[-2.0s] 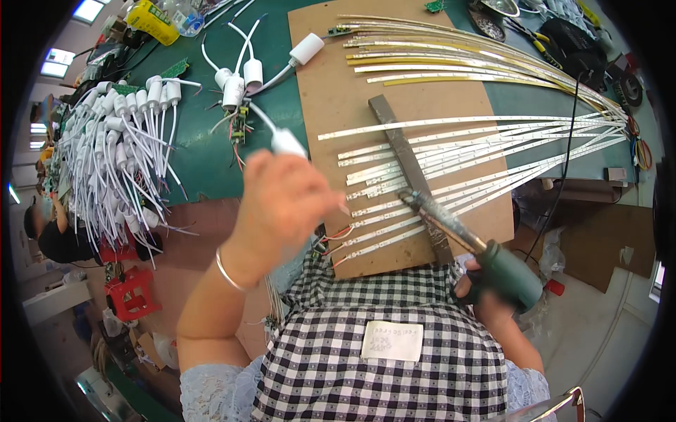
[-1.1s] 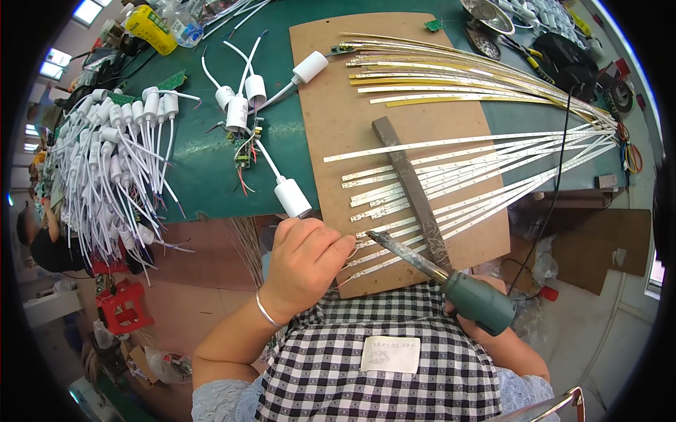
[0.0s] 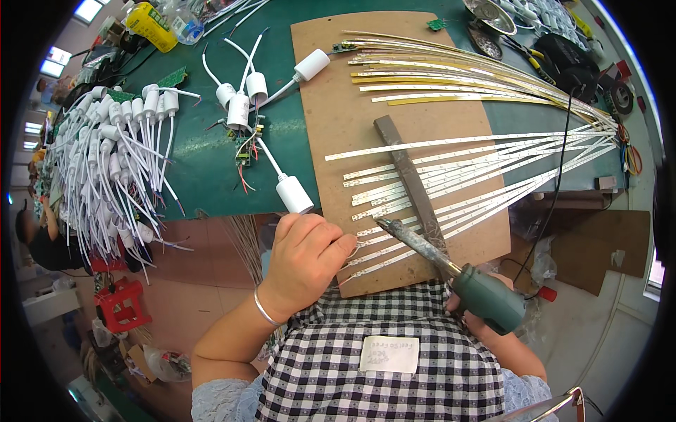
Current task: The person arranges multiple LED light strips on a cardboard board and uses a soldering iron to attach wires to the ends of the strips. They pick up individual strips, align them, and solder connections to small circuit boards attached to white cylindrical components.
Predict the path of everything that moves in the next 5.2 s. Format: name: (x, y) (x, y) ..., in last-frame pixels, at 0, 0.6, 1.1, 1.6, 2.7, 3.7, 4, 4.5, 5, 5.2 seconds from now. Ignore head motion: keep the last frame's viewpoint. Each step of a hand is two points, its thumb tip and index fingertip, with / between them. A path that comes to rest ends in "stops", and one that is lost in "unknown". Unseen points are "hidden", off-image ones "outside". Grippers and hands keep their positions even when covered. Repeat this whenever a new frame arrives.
green soldering gun: (476, 292) (471, 289) (470, 287) (463, 290) (472, 291) (464, 292) (456, 290) (472, 290) (475, 285) (481, 281)
left hand: (342, 252)/(350, 239) (343, 251)/(349, 239) (345, 244)/(347, 239) (343, 239)/(344, 235) (342, 236)/(345, 233) (345, 240)/(348, 235) (346, 240)/(349, 235) (347, 239)/(349, 234) (344, 240)/(349, 235) (297, 225)/(321, 209)
right hand: (464, 300)/(452, 295) (456, 300)/(450, 291) (456, 300)/(450, 291) (448, 304)/(447, 293) (456, 304)/(452, 293) (454, 299)/(450, 288) (447, 300)/(447, 288) (456, 297)/(451, 296) (458, 293)/(452, 286) (465, 287)/(457, 278)

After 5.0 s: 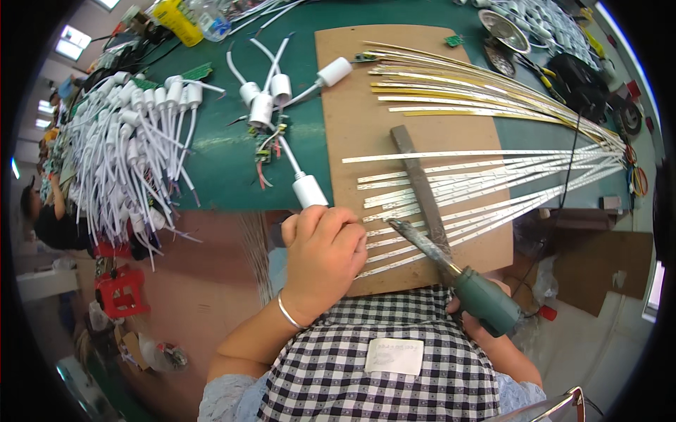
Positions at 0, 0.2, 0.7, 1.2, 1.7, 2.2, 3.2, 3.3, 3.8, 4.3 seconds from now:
green soldering gun: (476, 293) (482, 291) (494, 282) (501, 277) (505, 286) (507, 284) (475, 291) (472, 292) (456, 293) (475, 291)
white cylindrical cap with cable and circuit board: (309, 193) (313, 185) (363, 233) (299, 253) (314, 237) (314, 237) hidden hidden hidden hidden
white cylindrical cap with cable and circuit board: (281, 89) (281, 89) (281, 89) (281, 89) (288, 79) (292, 73) (321, 153) stops
left hand: (354, 241)/(359, 236) (310, 223)/(335, 209) (345, 195)/(356, 201) (246, 256)/(258, 246) (344, 107)/(353, 95) (338, 114)/(341, 115) (350, 228)/(350, 225) stops
right hand: (460, 300)/(454, 294) (466, 295)/(459, 287) (470, 304)/(469, 277) (479, 299)/(473, 271) (479, 308)/(475, 275) (482, 306)/(477, 272) (455, 307)/(453, 293) (453, 307)/(451, 293) (443, 305)/(443, 290) (454, 301)/(451, 293)

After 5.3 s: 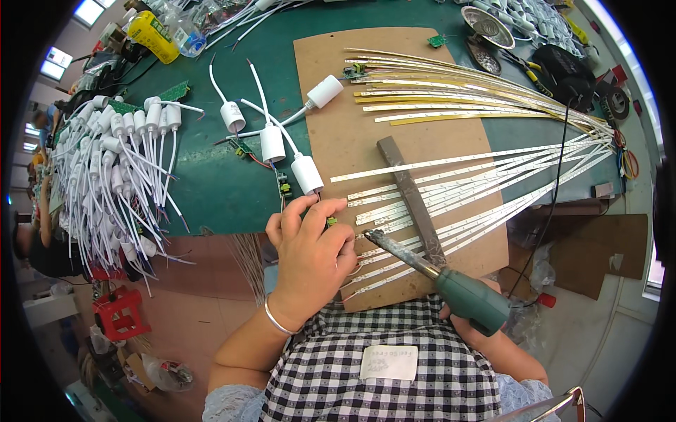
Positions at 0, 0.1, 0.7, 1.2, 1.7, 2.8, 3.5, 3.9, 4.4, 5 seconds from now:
green soldering gun: (459, 293) (459, 293) (457, 293) (460, 296) (469, 294) (472, 290) (476, 292) (469, 294) (455, 297) (484, 292)

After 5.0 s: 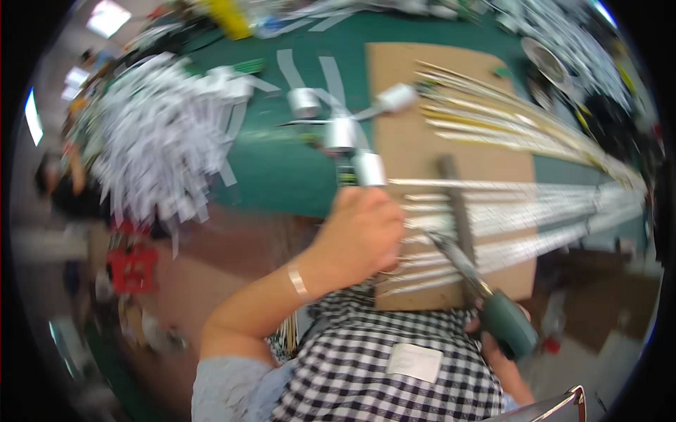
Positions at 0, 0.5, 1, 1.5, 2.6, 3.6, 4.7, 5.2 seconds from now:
green soldering gun: (503, 316) (524, 292) (526, 300) (531, 302) (533, 300) (463, 236) (520, 313) (484, 325)
white cylindrical cap with cable and circuit board: (370, 170) (383, 166) (369, 165) (394, 161) (342, 243) hidden hidden hidden
white cylindrical cap with cable and circuit board: (340, 134) (340, 134) (340, 134) hidden (361, 128) (391, 209) (356, 196) (359, 200)
left hand: (391, 247)/(396, 239) (402, 242)/(404, 232) (385, 230)/(390, 220) (377, 123)/(389, 125) (353, 189)/(363, 189) (408, 274)/(421, 272) (395, 248)/(407, 244) (396, 252)/(412, 246)
right hand: (478, 324)/(476, 313) (508, 309)/(508, 283) (502, 318)/(499, 290) (510, 318)/(504, 290) (514, 317)/(506, 291) (432, 276)/(437, 252) (474, 318)/(481, 308) (477, 329)/(471, 315)

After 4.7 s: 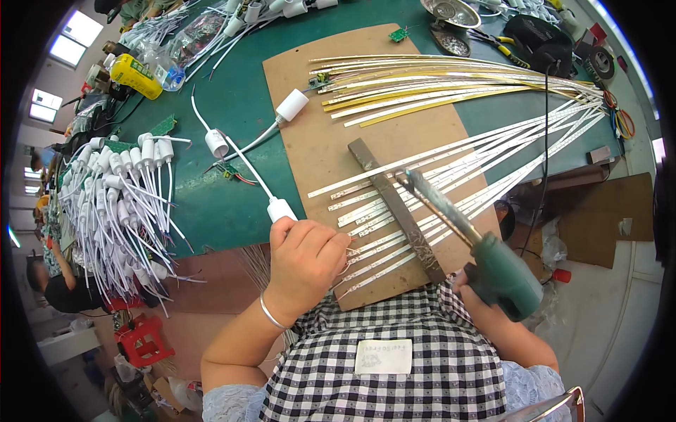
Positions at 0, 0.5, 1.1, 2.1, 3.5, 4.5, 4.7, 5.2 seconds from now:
green soldering gun: (499, 268) (468, 290) (459, 291) (454, 292) (467, 290) (453, 291) (452, 293) (477, 282)
left hand: (340, 248)/(347, 241) (342, 251)/(353, 242) (343, 254)/(353, 242) (345, 251)/(353, 240) (347, 260)/(356, 252) (346, 244)/(352, 239) stops
right hand: (450, 288)/(453, 277) (460, 297)/(451, 284) (451, 304)/(445, 282) (442, 308)/(441, 289) (456, 294)/(453, 272) (442, 315)/(434, 288) (443, 312)/(437, 289) (456, 284)/(452, 271)

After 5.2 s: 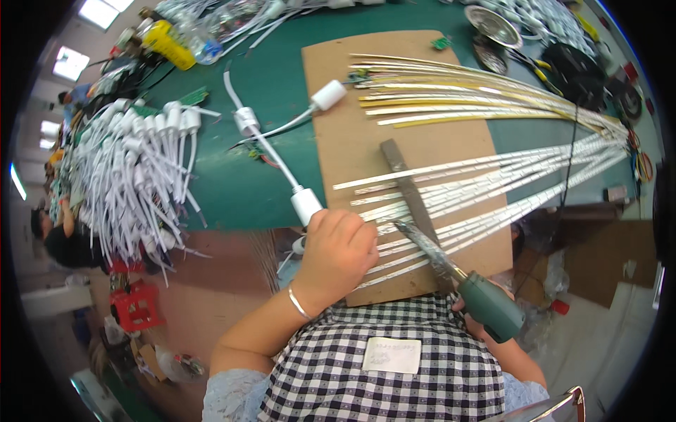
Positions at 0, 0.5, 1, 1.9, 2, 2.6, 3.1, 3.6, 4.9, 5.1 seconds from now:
green soldering gun: (482, 299) (494, 288) (504, 288) (505, 281) (500, 279) (490, 283) (468, 294) (459, 293) stops
white cylindrical cap with cable and circuit board: (307, 206) (311, 202) (305, 226) (315, 261) (315, 261) hidden hidden hidden hidden hidden
white cylindrical cap with cable and circuit board: (247, 121) (247, 121) (247, 121) (276, 153) (287, 170) (292, 184) stops
left hand: (367, 242)/(371, 236) (362, 238)/(368, 231) (271, 205)/(280, 199) (319, 198)/(317, 193) (335, 215)/(334, 210) (351, 223)/(352, 220) (347, 232)/(355, 226) stops
right hand: (462, 298)/(460, 284) (465, 296)/(465, 288) (477, 300)/(473, 278) (477, 290)/(472, 281) (475, 290)/(470, 283) (465, 295)/(463, 282) (457, 299)/(450, 290) (445, 300)/(443, 290) stops

